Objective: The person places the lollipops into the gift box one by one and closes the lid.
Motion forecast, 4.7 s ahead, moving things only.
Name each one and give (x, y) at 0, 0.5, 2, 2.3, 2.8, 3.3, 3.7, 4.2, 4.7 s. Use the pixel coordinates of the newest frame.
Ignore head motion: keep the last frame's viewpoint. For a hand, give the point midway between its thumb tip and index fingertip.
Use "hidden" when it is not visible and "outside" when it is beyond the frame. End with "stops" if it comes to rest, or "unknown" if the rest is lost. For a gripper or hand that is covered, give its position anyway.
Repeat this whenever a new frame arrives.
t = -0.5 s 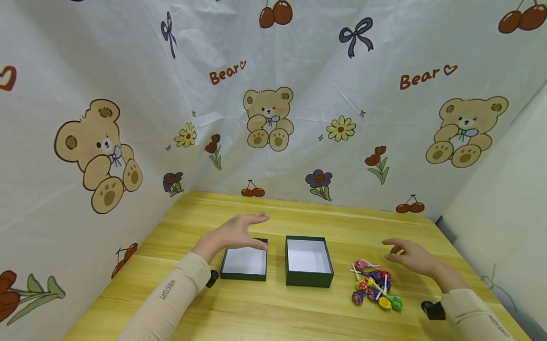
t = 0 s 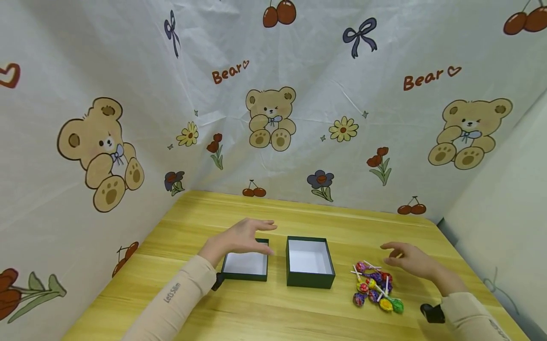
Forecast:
red lollipop: (385, 277) (385, 277) (385, 277) (385, 277) (385, 277) (384, 272) (383, 265) (383, 261) (376, 257)
left hand: (280, 241) (284, 247) (295, 257) (296, 259) (296, 261) (298, 264) stops
right hand: (386, 256) (389, 262) (385, 273) (386, 274) (387, 277) (388, 275) (385, 266) (386, 260) (378, 256)

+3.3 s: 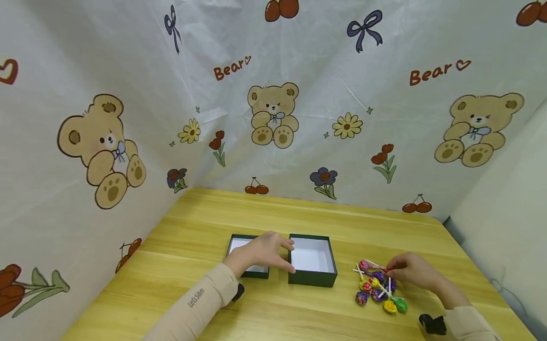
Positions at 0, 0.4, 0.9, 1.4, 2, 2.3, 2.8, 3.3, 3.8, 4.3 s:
red lollipop: (387, 272) (387, 265) (388, 261) (380, 257) (373, 252) (368, 248) (356, 244) (341, 247) (329, 255) (327, 261)
right hand: (391, 274) (388, 265) (390, 259) (381, 255) (376, 248) (372, 246) (360, 242) (344, 246) (333, 255) (328, 262)

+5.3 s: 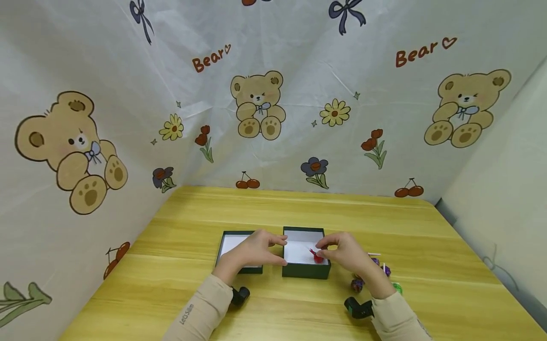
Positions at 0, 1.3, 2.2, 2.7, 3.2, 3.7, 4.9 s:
pink lollipop: (358, 255) (358, 255) (358, 255) (358, 255) (358, 254) (357, 254) (350, 244)
right hand: (321, 253) (363, 246) (360, 254) (360, 255) (359, 256) (358, 256) (350, 244)

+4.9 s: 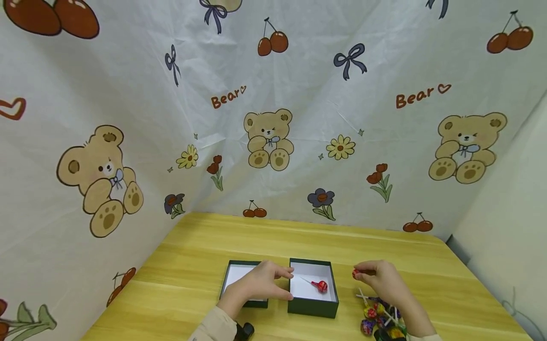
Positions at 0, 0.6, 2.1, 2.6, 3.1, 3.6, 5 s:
pink lollipop: (357, 275) (349, 272) (316, 282) (314, 286) (323, 287) stops
right hand: (358, 275) (351, 274) (319, 281) (315, 286) (317, 286) (326, 279) (383, 293)

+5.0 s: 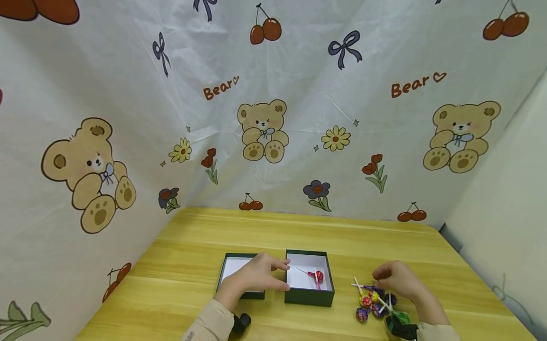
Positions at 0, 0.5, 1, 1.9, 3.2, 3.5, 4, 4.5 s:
purple lollipop: (377, 289) (376, 288) (375, 286) (371, 262) (332, 260) (323, 263) (309, 283) (309, 283)
right hand: (378, 282) (378, 287) (378, 286) (375, 262) (335, 257) (326, 262) (320, 272) (318, 275)

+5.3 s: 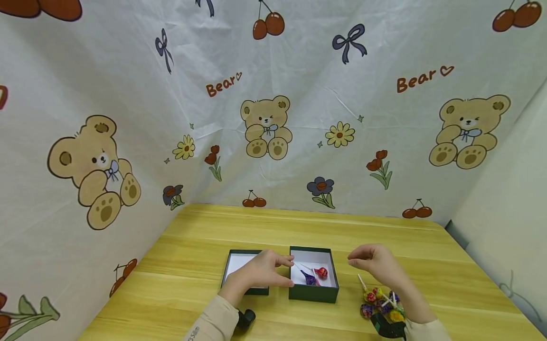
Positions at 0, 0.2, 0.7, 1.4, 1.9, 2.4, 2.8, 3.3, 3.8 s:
yellow and red lollipop: (370, 296) (370, 296) (370, 296) (368, 296) (366, 294) (361, 291) (361, 292) (361, 288) (356, 272)
right hand: (352, 262) (364, 274) (371, 292) (369, 298) (367, 295) (362, 292) (362, 295) (363, 291) (356, 273)

